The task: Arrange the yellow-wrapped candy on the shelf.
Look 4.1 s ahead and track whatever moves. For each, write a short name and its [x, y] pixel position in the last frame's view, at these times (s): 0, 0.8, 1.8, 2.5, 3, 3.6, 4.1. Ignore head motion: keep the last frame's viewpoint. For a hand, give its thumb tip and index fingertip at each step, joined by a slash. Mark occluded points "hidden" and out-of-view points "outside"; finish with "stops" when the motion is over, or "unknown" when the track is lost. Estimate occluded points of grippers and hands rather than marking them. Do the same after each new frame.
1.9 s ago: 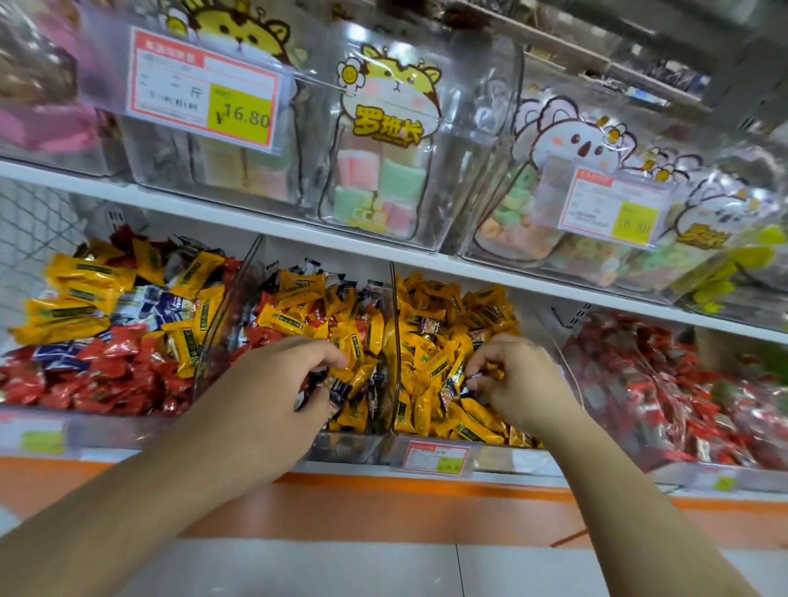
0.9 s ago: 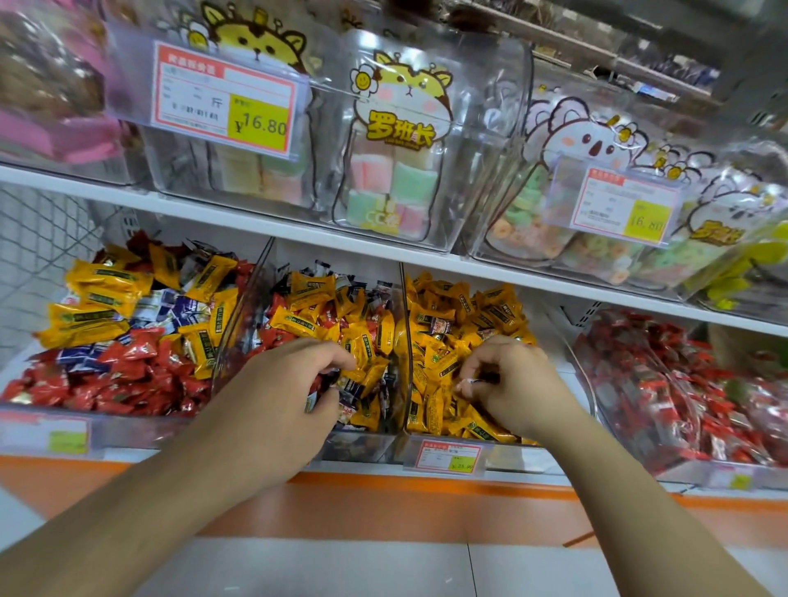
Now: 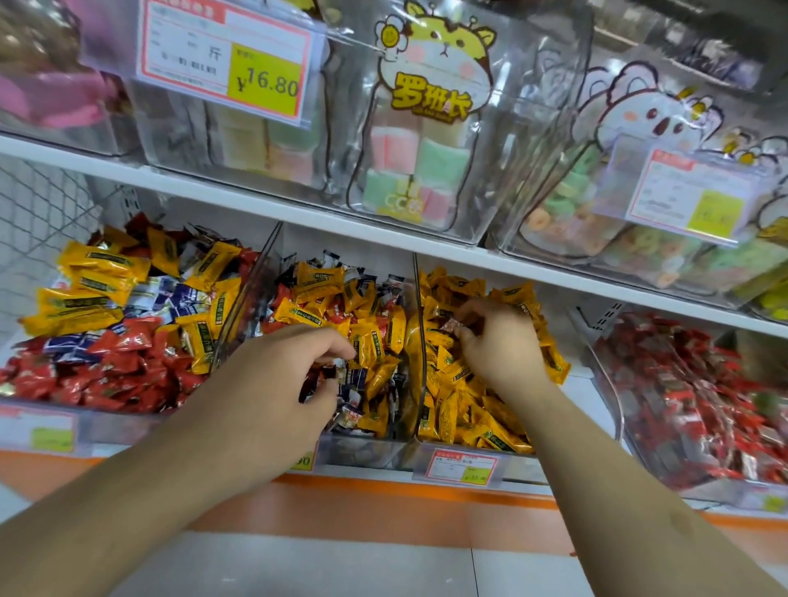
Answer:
silver and purple wrapped candy: hidden hidden [525, 342] [354, 365] hidden hidden hidden
purple and white wrapped candy: hidden hidden hidden hidden [514, 350] [406, 333] hidden
left hand: [335, 375]/[361, 348] [364, 392]/[389, 339] [400, 411]/[424, 350] [360, 373]/[358, 336] [369, 393]/[383, 355] [330, 363]/[346, 334] [407, 431]/[436, 350]
right hand: [457, 326]/[456, 316] [522, 339]/[505, 324] [542, 335]/[535, 331] [495, 318]/[481, 313] [516, 348]/[506, 339] [436, 302]/[428, 288] [536, 395]/[520, 388]

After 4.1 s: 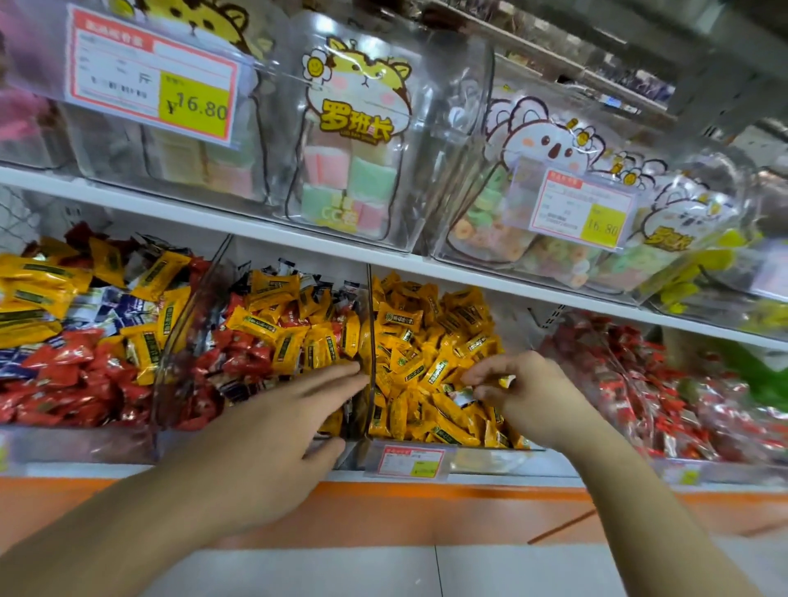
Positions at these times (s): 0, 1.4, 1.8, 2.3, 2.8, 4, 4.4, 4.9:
yellow-wrapped candy: hidden [454, 376] [481, 323] hidden hidden hidden hidden hidden
left hand: [352, 429]/[378, 351] [372, 443]/[404, 373] [369, 445]/[403, 377] [366, 444]/[399, 373] [364, 432]/[391, 362] [375, 447]/[407, 365] [379, 444]/[411, 362] [372, 456]/[397, 371]
right hand: [480, 391]/[464, 385] [457, 387]/[451, 352] [482, 338]/[487, 312] [483, 379]/[465, 368] [497, 353]/[491, 344] [437, 347]/[444, 322] [446, 340]/[455, 302] [390, 375]/[394, 334]

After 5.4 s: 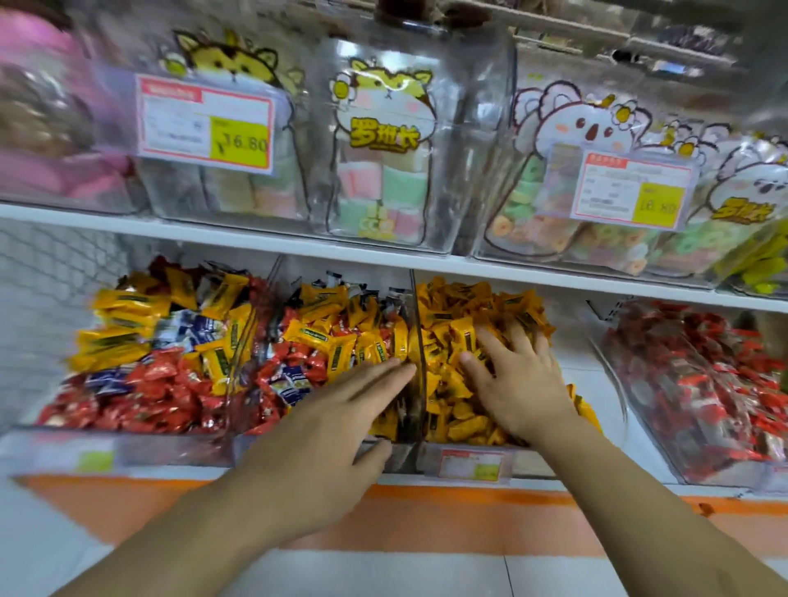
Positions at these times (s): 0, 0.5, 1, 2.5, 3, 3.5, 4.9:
yellow-wrapped candy: [340, 354] [340, 354] [340, 354] [365, 350] hidden hidden hidden
yellow-wrapped candy: hidden hidden hidden hidden [383, 355] [376, 353] [486, 352]
left hand: [401, 434]/[420, 349] [295, 375]/[298, 298] [300, 371]/[305, 305] [386, 341]/[363, 341] [374, 367]/[401, 320] [373, 361]/[382, 322] [348, 320]/[354, 295]
right hand: [466, 351]/[477, 323] [366, 348]/[362, 309] [370, 345]/[370, 336] [376, 386]/[379, 336] [496, 355]/[501, 322] [489, 353]/[488, 325] [468, 356]/[468, 316]

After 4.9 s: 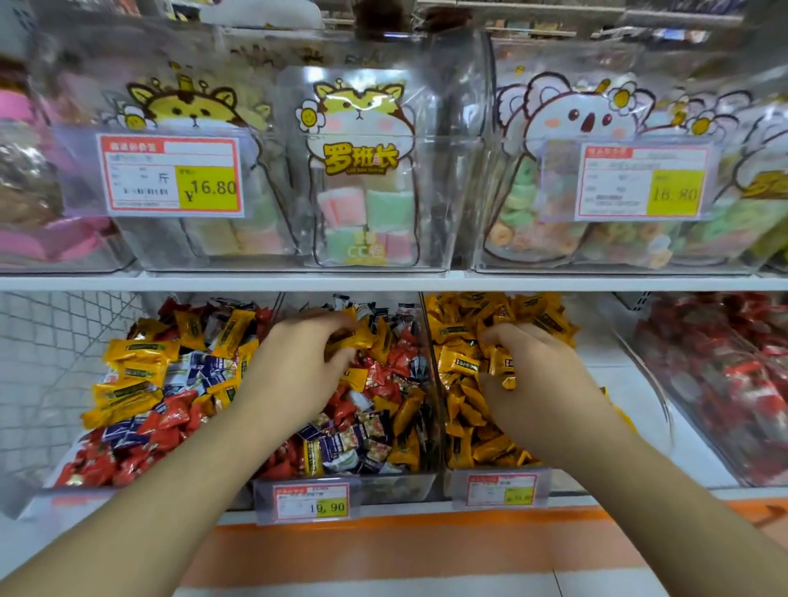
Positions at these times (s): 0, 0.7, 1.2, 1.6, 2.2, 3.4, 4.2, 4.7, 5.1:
yellow-wrapped candy: [352, 338] [474, 356] [517, 360] hidden hidden hidden hidden hidden hidden
yellow-wrapped candy: hidden hidden [349, 333] [415, 413] [540, 356] hidden hidden hidden hidden
yellow-wrapped candy: [382, 341] [382, 341] [382, 341] [381, 338] [381, 334] [455, 377] [550, 342] hidden hidden
yellow-wrapped candy: [334, 321] [334, 321] [334, 321] [334, 321] [334, 321] [334, 321] [348, 326] [432, 378] [517, 360]
left hand: [354, 346]/[357, 319] [396, 375]/[393, 330] [351, 346]/[347, 310] [420, 435]/[415, 365] [402, 345]/[386, 301] [474, 398]/[465, 330] [328, 331]/[350, 317] [427, 384]/[436, 336] [348, 371]/[364, 340]
right hand: [483, 372]/[479, 329] [484, 364]/[481, 345] [507, 360]/[504, 328] [430, 416]/[421, 376] [523, 365]/[520, 331] [461, 388]/[455, 355] [526, 338]/[530, 314] [466, 385]/[460, 321] [490, 359]/[499, 314]

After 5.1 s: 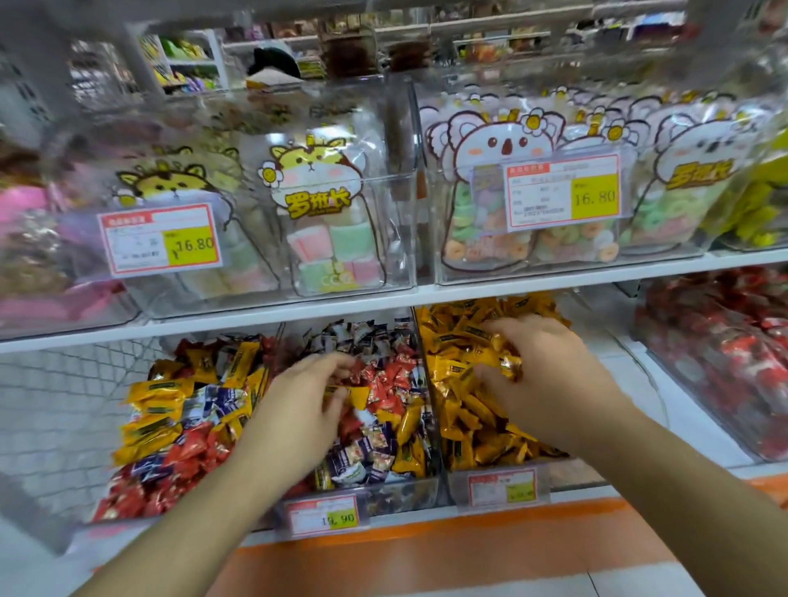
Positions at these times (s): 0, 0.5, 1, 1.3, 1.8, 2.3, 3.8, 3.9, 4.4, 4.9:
yellow-wrapped candy: [357, 396] [347, 380] [448, 375] [526, 348] [503, 359] hidden hidden hidden hidden hidden
yellow-wrapped candy: [410, 421] [410, 421] [410, 416] [410, 414] [410, 415] [405, 368] hidden hidden hidden hidden
yellow-wrapped candy: hidden hidden hidden hidden hidden hidden hidden [380, 432] [415, 385] [489, 364]
left hand: [345, 388]/[358, 358] [346, 389]/[352, 365] [414, 405]/[410, 364] [414, 419]/[411, 382] [410, 428]/[413, 402] [413, 393]/[401, 363] [366, 429]/[379, 431] [366, 426]/[379, 428] [398, 378]/[395, 366] [412, 457]/[418, 432]
right hand: [474, 362]/[481, 319] [473, 370]/[467, 341] [454, 374]/[454, 363] [502, 343]/[507, 321] [482, 362]/[480, 337] [417, 403]/[412, 368] [474, 385]/[455, 366] [473, 385]/[454, 366] [412, 407]/[412, 373] [484, 370]/[477, 335]

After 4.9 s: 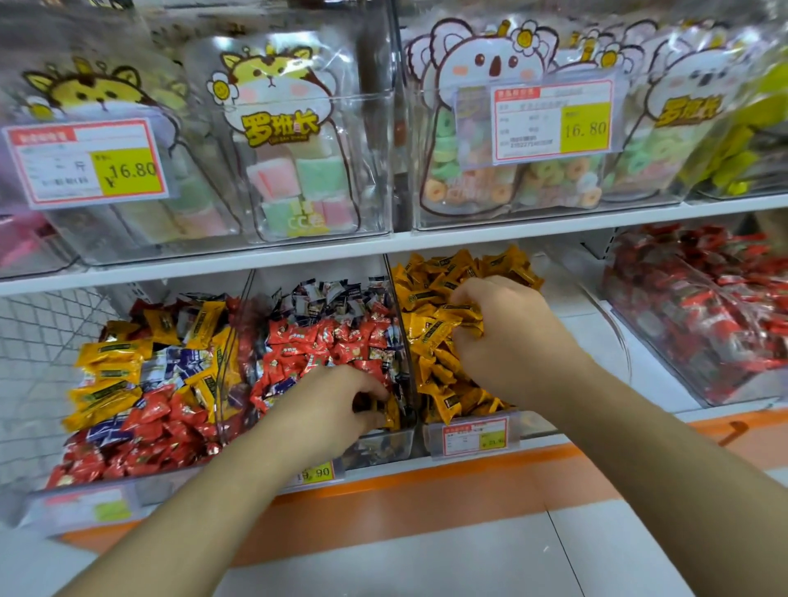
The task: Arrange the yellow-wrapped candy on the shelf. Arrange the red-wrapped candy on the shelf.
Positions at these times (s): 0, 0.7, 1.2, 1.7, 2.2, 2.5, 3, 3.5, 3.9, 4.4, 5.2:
yellow-wrapped candy: [389, 411] [367, 353] [477, 292] [478, 320] hidden hidden hidden hidden hidden hidden hidden
yellow-wrapped candy: hidden [391, 412] [391, 412] [391, 412] [391, 412] [385, 409] [413, 345] [464, 319] hidden hidden hidden
yellow-wrapped candy: hidden hidden hidden hidden hidden hidden hidden hidden [379, 422] [381, 363] hidden
left hand: [387, 411]/[393, 388] [364, 348]/[374, 339] [392, 355]/[394, 344] [387, 414]/[396, 380] [384, 402]/[391, 391] [378, 387]/[378, 388] [384, 336]/[382, 334] [376, 416]/[383, 408] [346, 414]/[373, 413] [364, 361]/[369, 348] [239, 384]/[234, 320]
right hand: [460, 323]/[453, 289] [448, 332]/[440, 296] [480, 303]/[477, 271] [473, 319]/[463, 295] [462, 324]/[454, 303] [461, 326]/[453, 303] [407, 349]/[402, 335] [454, 324]/[445, 299] [454, 329]/[444, 309] [399, 372]/[376, 317] [366, 366]/[345, 332]

